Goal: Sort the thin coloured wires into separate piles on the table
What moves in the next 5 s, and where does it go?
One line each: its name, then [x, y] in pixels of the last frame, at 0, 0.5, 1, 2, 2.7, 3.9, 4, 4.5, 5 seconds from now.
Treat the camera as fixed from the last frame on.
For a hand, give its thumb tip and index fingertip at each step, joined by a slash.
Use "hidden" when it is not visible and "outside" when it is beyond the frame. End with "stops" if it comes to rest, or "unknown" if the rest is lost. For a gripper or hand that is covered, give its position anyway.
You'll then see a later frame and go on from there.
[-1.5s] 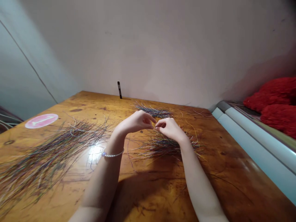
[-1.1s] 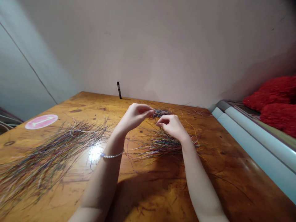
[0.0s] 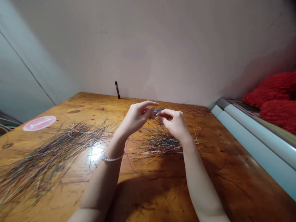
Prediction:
thin yellowish wire: [156, 116] [157, 115] [158, 114] [157, 117] [156, 118] [155, 122] [155, 122] [156, 120] [160, 114]
left hand: [154, 110]/[159, 107] [156, 113]/[162, 112] [156, 113]/[158, 110] [155, 117]/[159, 110] [154, 117]/[158, 108] [149, 129]/[156, 131] [150, 131]/[157, 132] [154, 122]/[155, 128] [160, 112]/[158, 113]
right hand: [158, 117]/[155, 117] [159, 118]/[156, 118] [161, 116]/[158, 118] [159, 118]/[156, 123] [158, 119]/[156, 124] [157, 120]/[155, 123] [157, 120]/[155, 123] [159, 118]/[158, 121] [160, 116]/[160, 118]

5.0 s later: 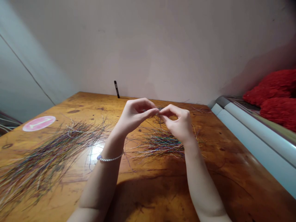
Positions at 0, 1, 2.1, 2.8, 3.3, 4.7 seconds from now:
thin yellowish wire: [159, 113] [159, 115] [165, 107] [166, 105] [163, 102] [166, 110]
left hand: [159, 111]/[157, 112] [160, 117]/[159, 123] [164, 107]/[158, 107] [163, 104]/[151, 108] [160, 101]/[150, 106] [163, 110]/[167, 108]
right hand: [159, 115]/[159, 117] [162, 116]/[159, 120] [170, 108]/[169, 110] [171, 105]/[172, 105] [169, 106]/[166, 106] [168, 112]/[176, 133]

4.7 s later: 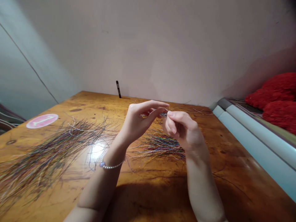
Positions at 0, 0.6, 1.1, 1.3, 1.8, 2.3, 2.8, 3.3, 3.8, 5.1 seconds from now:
thin yellowish wire: [166, 111] [153, 106] [126, 120] hidden hidden hidden hidden hidden hidden hidden
left hand: [163, 110]/[168, 109] [143, 106]/[144, 107] [115, 116]/[114, 119] unknown
right hand: [168, 113]/[175, 134] [162, 109]/[160, 122] [144, 144]/[143, 137] [146, 146]/[141, 137] [147, 150]/[145, 150] [148, 135]/[147, 138] [151, 130]/[148, 136] [151, 129]/[148, 134] [148, 134]/[144, 137] [155, 117]/[154, 126]

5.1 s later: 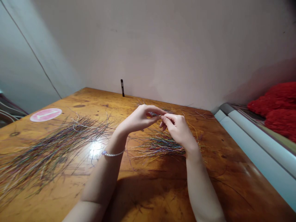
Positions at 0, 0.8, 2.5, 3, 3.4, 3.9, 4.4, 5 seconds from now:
right hand: [161, 117]/[159, 127] [159, 115]/[152, 121] unknown

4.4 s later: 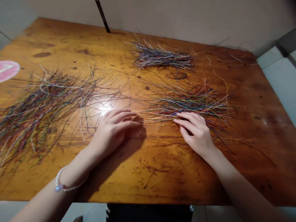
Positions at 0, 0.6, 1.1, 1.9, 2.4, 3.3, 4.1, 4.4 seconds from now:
left hand: [133, 125]/[141, 126] [143, 152]/[153, 154] [140, 141]/[149, 145] [147, 160]/[158, 159] [149, 159]/[157, 162] [140, 144]/[153, 140] [141, 131]/[147, 121] [142, 132]/[150, 126]
right hand: [182, 125]/[174, 122] [182, 126]/[174, 123] [182, 128]/[173, 126] [181, 128]/[173, 126] [181, 128]/[174, 126] [182, 131]/[173, 128] [172, 167]/[159, 170] [180, 138]/[173, 122]

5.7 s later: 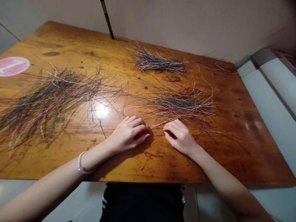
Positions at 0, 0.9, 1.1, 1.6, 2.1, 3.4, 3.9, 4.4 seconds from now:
thin yellow wire: hidden hidden [157, 134] [154, 129] [158, 124] [142, 111] [127, 115] [131, 128]
thin white wire: [162, 124] [163, 122] [163, 122] [163, 122] [163, 122] [161, 121] [154, 124] [154, 124]
left hand: [149, 135]/[149, 132] [139, 115]/[146, 116] [152, 139]/[157, 135] [148, 130]/[149, 133] [147, 129]/[150, 127] [132, 110]/[133, 112] [115, 100]/[115, 96] [117, 102]/[118, 98]
right hand: [166, 132]/[163, 133] [162, 139]/[160, 139] [160, 140]/[157, 140] [160, 140]/[156, 130] [161, 135]/[154, 132] [161, 138]/[152, 132] [157, 141]/[152, 140] [158, 146]/[152, 142]

